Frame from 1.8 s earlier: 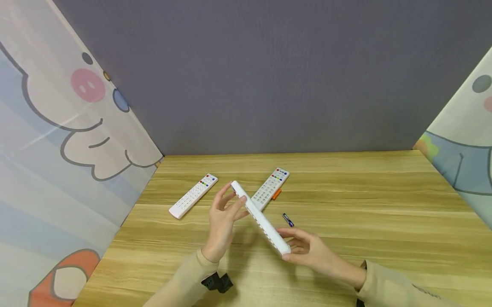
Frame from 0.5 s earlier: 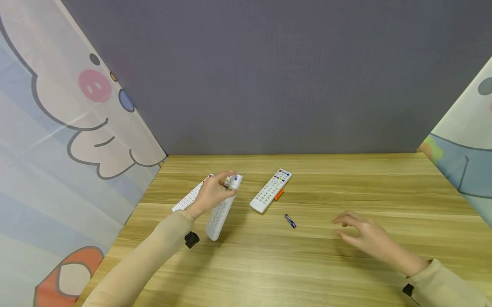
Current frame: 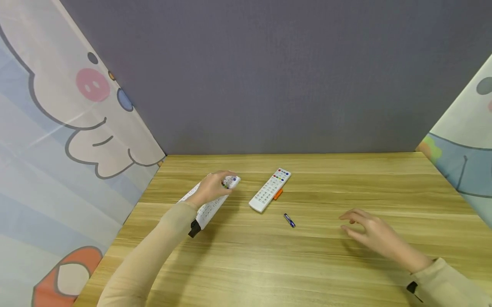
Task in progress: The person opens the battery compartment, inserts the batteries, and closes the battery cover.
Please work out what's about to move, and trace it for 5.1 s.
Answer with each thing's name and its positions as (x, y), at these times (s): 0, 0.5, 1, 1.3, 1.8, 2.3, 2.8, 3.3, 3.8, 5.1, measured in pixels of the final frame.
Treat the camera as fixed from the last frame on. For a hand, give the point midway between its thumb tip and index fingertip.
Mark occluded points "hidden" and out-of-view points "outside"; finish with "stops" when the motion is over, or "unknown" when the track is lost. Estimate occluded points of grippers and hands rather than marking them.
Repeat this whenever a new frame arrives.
left hand: (233, 185) (236, 187) (238, 189) (239, 190) (240, 192) (240, 190) (254, 185) (267, 187) (274, 193) (273, 194)

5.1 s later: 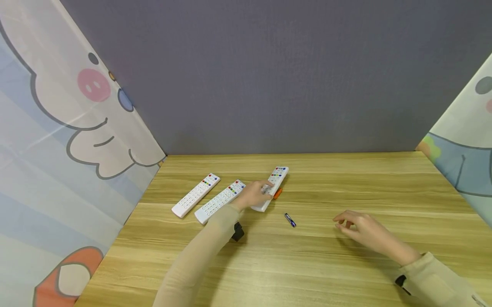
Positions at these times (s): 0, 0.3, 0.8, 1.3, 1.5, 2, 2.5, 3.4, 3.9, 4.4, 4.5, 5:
white remote control: (271, 188) (272, 186) (275, 184) (275, 180) (275, 183) (274, 188) (272, 194) (274, 196) (275, 199) (278, 204) (279, 205) (279, 208)
white battery cover: hidden hidden hidden hidden hidden hidden hidden (291, 211) (293, 212) (297, 216) (298, 216) (299, 219)
left hand: (274, 194) (273, 192) (275, 189) (273, 186) (272, 188) (270, 195) (268, 196) (270, 198) (264, 193) (256, 191) (256, 193) (256, 196)
right hand: (339, 229) (338, 229) (334, 230) (328, 231) (326, 232) (317, 231) (303, 226) (296, 221) (300, 223) (305, 232) (306, 233) (308, 235)

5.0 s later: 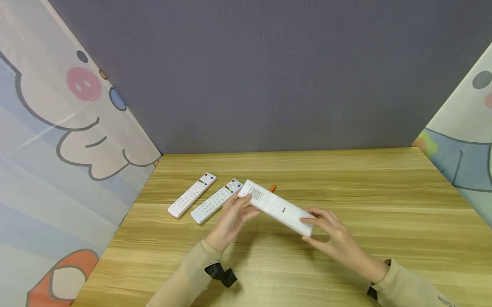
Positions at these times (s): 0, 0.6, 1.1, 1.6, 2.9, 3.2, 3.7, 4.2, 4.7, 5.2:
white battery cover: (296, 219) (292, 224) (290, 221) (289, 223) (290, 227) (291, 227) (292, 228) (293, 225) (293, 221) (290, 217)
right hand: (305, 235) (300, 239) (296, 234) (287, 231) (286, 234) (287, 234) (287, 237) (286, 231) (288, 226) (290, 221)

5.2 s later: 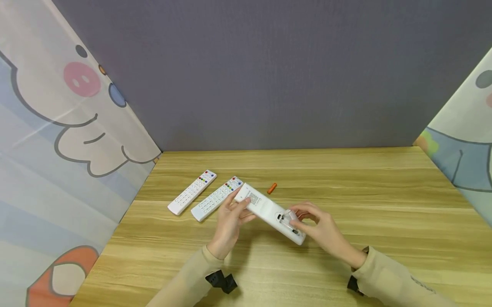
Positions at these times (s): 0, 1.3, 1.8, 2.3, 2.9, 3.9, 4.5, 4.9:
white remote control: (270, 212) (248, 211) (247, 211) stops
white battery cover: (291, 217) (322, 206) (328, 208) (330, 209) (330, 211) (334, 211) stops
left hand: (245, 197) (221, 197) (219, 198) stops
right hand: (291, 220) (322, 210) (328, 212) (329, 213) (328, 215) (299, 211) (288, 214) (284, 217)

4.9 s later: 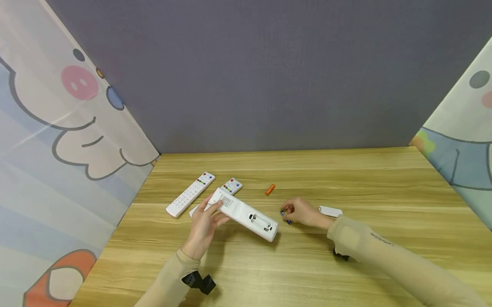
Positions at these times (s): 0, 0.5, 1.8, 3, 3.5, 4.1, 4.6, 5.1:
blue battery: (285, 217) (285, 214) (284, 211) (274, 213) (270, 216) (269, 219) stops
right hand: (283, 217) (284, 218) (283, 215) (272, 217) (267, 216) (266, 222) (265, 225) (266, 227)

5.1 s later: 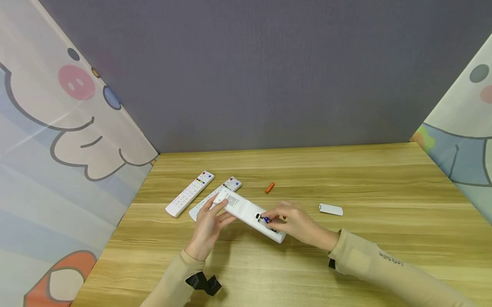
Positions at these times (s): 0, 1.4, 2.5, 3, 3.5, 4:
white remote control: (250, 214) (250, 215) (249, 215) (245, 215) (240, 214) (240, 214)
blue battery: (268, 221) (268, 225) (267, 225) (261, 224) (257, 224) (256, 224)
left hand: (221, 201) (224, 201) (221, 202) (216, 202) (212, 201) (211, 202)
right hand: (265, 227) (268, 237) (266, 220) (268, 197) (269, 189) (269, 192)

